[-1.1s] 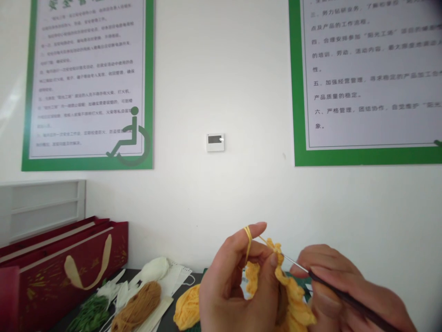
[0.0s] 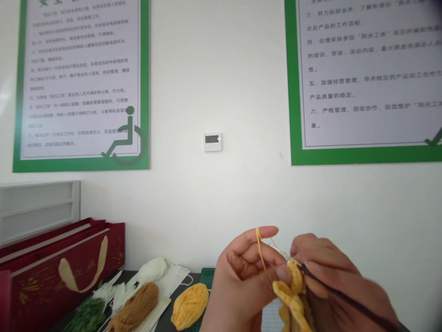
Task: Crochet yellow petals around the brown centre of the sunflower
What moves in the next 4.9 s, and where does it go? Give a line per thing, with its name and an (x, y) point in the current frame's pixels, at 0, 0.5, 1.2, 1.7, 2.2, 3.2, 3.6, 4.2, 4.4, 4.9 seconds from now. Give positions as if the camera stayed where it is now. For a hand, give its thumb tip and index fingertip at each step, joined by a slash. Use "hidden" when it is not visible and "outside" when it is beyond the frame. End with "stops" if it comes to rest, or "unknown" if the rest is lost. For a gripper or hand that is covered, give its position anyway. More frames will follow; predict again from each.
crochet hook with dark handle: (331, 290) (308, 238) (340, 253) (302, 269) (304, 243) (325, 239) (339, 246) (334, 248) (319, 240) (339, 267)
yellow crocheted sunflower with brown centre: (291, 304) (292, 301) (286, 312) (286, 310) (281, 312) (283, 312) (284, 311) (284, 307) (281, 304) (278, 302)
left hand: (302, 271)/(276, 233) (297, 264)/(279, 250) (292, 292)/(257, 267) (298, 281)/(261, 269) (295, 280)/(265, 274) (293, 270)/(269, 233) (291, 269)/(268, 233) (284, 261)/(261, 229) (282, 260)/(257, 227) (279, 254)/(255, 226)
right hand: (309, 276)/(316, 280) (306, 239)/(297, 248) (334, 251)/(322, 263) (284, 273)/(289, 278) (301, 241)/(296, 258) (321, 238)/(312, 246) (328, 248)/(317, 251) (318, 248)/(310, 248) (312, 243)/(301, 242) (312, 260)/(312, 255)

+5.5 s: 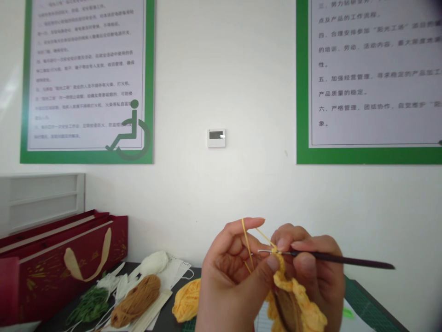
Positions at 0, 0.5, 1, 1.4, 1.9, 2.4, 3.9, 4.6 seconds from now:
crochet hook with dark handle: (323, 256) (331, 279) (339, 257) (332, 247) (308, 238) (325, 242) (322, 244) (303, 241)
yellow crocheted sunflower with brown centre: (291, 302) (280, 299) (274, 295) (269, 300) (269, 300) (271, 303) (291, 303) (285, 301)
left hand: (285, 252)/(260, 221) (282, 249)/(257, 209) (279, 246)/(253, 207) (281, 262)/(263, 233) (284, 256)/(262, 216) (283, 253)/(268, 221) (279, 251)/(269, 223) (283, 247)/(262, 218)
right hand: (303, 255)/(300, 254) (296, 262)/(293, 262) (321, 253)/(313, 253) (325, 244)/(311, 253) (298, 227)/(297, 255) (307, 233)/(309, 261) (308, 228)/(313, 259) (285, 234)/(288, 252)

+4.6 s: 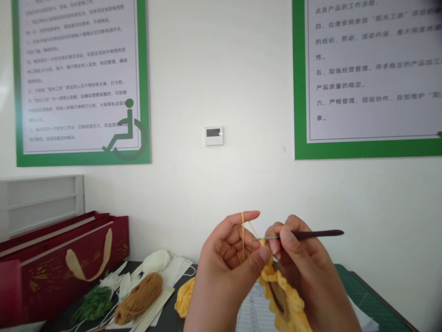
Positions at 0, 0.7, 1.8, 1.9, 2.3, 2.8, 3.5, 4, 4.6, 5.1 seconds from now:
crochet hook with dark handle: (300, 236) (304, 237) (305, 234) (307, 235) (306, 232) (313, 232) (355, 261) (350, 276) (348, 246) (350, 249)
yellow crocheted sunflower with brown centre: (282, 295) (278, 293) (278, 295) (278, 295) (274, 297) (273, 303) (278, 308) (285, 307) (284, 303) (285, 299)
left hand: (280, 243)/(259, 214) (283, 248)/(254, 213) (279, 248)/(250, 206) (280, 249)/(250, 205) (283, 251)/(254, 210) (282, 252)/(256, 214) (287, 256)/(260, 216) (290, 260)/(261, 216) (291, 255)/(252, 206) (290, 252)/(249, 202)
right hand: (282, 229)/(285, 247) (284, 234)/(283, 236) (289, 232)/(285, 234) (290, 233)/(285, 234) (295, 231)/(289, 233) (313, 232)/(302, 236) (328, 257)/(325, 256) (324, 273)/(326, 264) (317, 246)/(310, 244) (313, 249)/(305, 243)

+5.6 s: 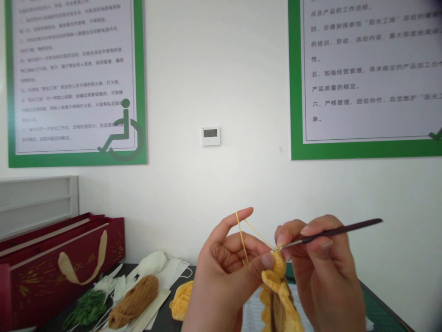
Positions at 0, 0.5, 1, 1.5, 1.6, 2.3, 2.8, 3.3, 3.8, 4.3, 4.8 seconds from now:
crochet hook with dark handle: (325, 234) (352, 259) (342, 297) (343, 261) (340, 255) (341, 287) (333, 275) (338, 251) (340, 259) (345, 255) (344, 246)
left hand: (285, 254)/(251, 212) (280, 252)/(251, 214) (278, 251)/(249, 213) (280, 250)/(244, 209) (279, 250)/(243, 209) (275, 245)/(241, 210) (280, 250)/(242, 208) (279, 250)/(242, 211) stops
right hand: (319, 235)/(309, 238) (323, 256)/(320, 255) (307, 285)/(311, 275) (318, 258)/(321, 257) (318, 255)/(316, 253) (305, 269)/(313, 265) (311, 267)/(317, 263) (321, 253)/(315, 249) (317, 256)/(316, 253) (321, 253)/(315, 250) (323, 249)/(316, 249)

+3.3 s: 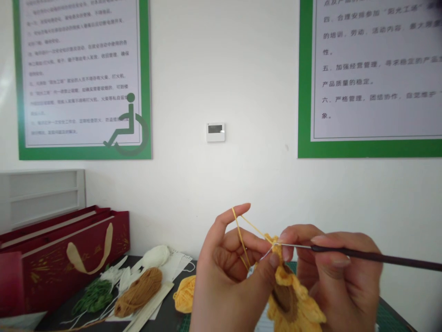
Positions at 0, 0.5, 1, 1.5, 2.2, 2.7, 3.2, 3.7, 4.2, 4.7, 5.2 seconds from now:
crochet hook with dark handle: (354, 253) (357, 261) (362, 257) (360, 248) (349, 280) (327, 292) (317, 279) (354, 267) (358, 253) (345, 284) (350, 263)
yellow crocheted sunflower with brown centre: (289, 295) (288, 297) (289, 299) (286, 299) (285, 296) (286, 297) (281, 293) (276, 295) (268, 298) (272, 290) (261, 286)
left hand: (289, 250)/(248, 208) (288, 248)/(249, 208) (289, 252)/(251, 207) (286, 250)/(250, 208) (287, 247)/(251, 210) (288, 252)/(250, 210) (289, 247)/(251, 210) (276, 241)/(244, 207) (280, 248)/(253, 213) (274, 237)/(239, 201) (270, 237)/(235, 198)
right hand: (334, 254)/(327, 249) (330, 257)/(330, 254) (334, 254)/(328, 251) (335, 250)/(328, 250) (321, 271)/(311, 260) (306, 282)/(300, 271) (288, 260)/(294, 259) (314, 255)/(310, 251) (317, 246)/(310, 254) (293, 263)/(291, 262) (318, 261)/(299, 268)

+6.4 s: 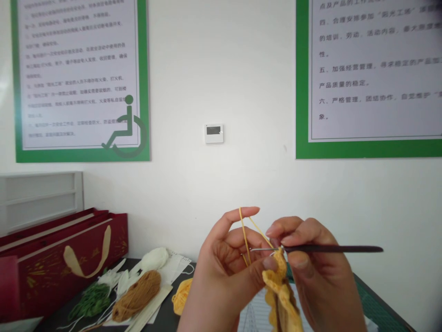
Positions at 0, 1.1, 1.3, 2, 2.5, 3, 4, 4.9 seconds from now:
crochet hook with dark handle: (323, 248) (355, 259) (355, 280) (347, 289) (351, 273) (348, 275) (343, 277) (306, 233)
yellow crocheted sunflower with brown centre: (280, 295) (280, 298) (280, 296) (285, 295) (285, 298) (289, 298) (270, 284) (282, 289)
left hand: (288, 255)/(258, 211) (281, 251)/(257, 216) (278, 248)/(257, 215) (284, 249)/(257, 215) (282, 247)/(253, 215) (285, 253)/(256, 216) (269, 237)/(234, 201) (278, 243)/(248, 207)
right hand: (291, 256)/(291, 251) (330, 266)/(322, 255) (321, 280)/(323, 267) (308, 272)/(317, 268) (326, 268)/(330, 260) unknown

